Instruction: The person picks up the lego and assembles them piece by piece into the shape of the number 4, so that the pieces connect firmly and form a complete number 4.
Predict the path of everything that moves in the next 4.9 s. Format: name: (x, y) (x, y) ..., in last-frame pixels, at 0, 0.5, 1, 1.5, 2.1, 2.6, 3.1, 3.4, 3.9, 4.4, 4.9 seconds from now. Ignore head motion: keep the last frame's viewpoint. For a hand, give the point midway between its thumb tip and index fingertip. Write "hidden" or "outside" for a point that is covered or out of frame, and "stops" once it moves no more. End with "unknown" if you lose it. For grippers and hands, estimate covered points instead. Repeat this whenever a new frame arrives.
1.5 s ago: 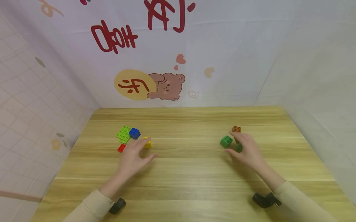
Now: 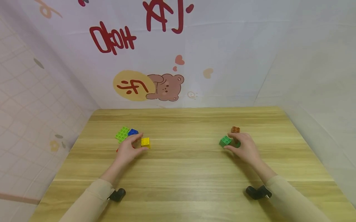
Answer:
yellow square brick: (145, 143) (145, 143) (146, 143) (153, 144) (164, 146) (170, 146) (178, 147) (183, 145) (188, 141) (190, 143) (191, 145)
green square brick: (225, 142) (225, 142) (224, 141) (213, 144) (201, 149) (193, 151) (192, 150) (192, 150) (191, 151) stops
left hand: (145, 141) (144, 142) (144, 143) (151, 143) (163, 145) (170, 146) (178, 146) (183, 144) (188, 140) (190, 142) (190, 144)
right hand: (228, 142) (227, 142) (226, 141) (214, 144) (201, 150) (193, 151) stops

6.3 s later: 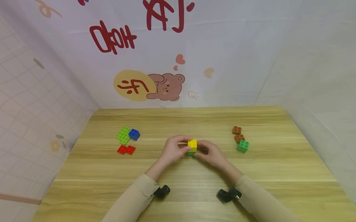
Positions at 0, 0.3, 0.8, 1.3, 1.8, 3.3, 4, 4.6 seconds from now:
left hand: (193, 145) (193, 145) (193, 145) (193, 145) (193, 145) (190, 143) (175, 141) (163, 138)

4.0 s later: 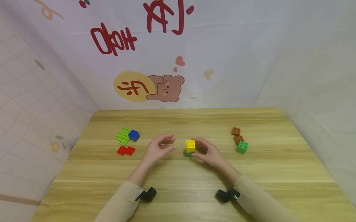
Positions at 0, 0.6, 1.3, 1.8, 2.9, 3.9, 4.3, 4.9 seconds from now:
left hand: (175, 142) (162, 139) (139, 132) (126, 134) (127, 140) (132, 139) (130, 140) (127, 139)

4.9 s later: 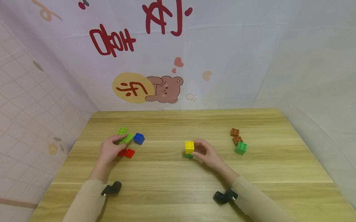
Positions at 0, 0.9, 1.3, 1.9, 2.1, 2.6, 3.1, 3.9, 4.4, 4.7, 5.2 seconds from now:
lime green flat plate: (127, 139) (144, 137) (161, 140) (177, 142) (179, 142) (185, 143) stops
left hand: (125, 140) (144, 139) (160, 143) (177, 145) (180, 144) (186, 145) (187, 145) unknown

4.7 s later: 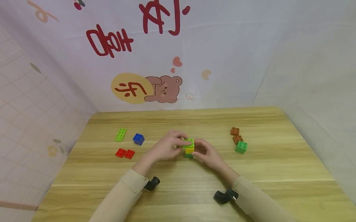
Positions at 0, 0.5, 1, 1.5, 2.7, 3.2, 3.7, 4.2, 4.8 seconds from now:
left hand: (188, 146) (188, 147) (188, 148) (187, 148) (188, 147) (184, 143) (169, 139) (153, 136) (132, 130)

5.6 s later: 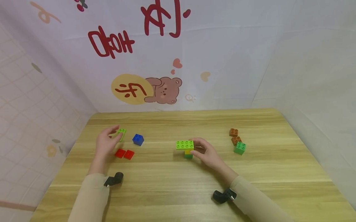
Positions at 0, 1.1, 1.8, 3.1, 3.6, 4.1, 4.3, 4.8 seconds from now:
lime green flat plate: (121, 134) (121, 134) (122, 136) (134, 130) (153, 135) (169, 140) (172, 141) (175, 143)
left hand: (119, 130) (120, 133) (122, 135) (135, 130) (155, 135) (171, 141) (175, 142) (178, 144)

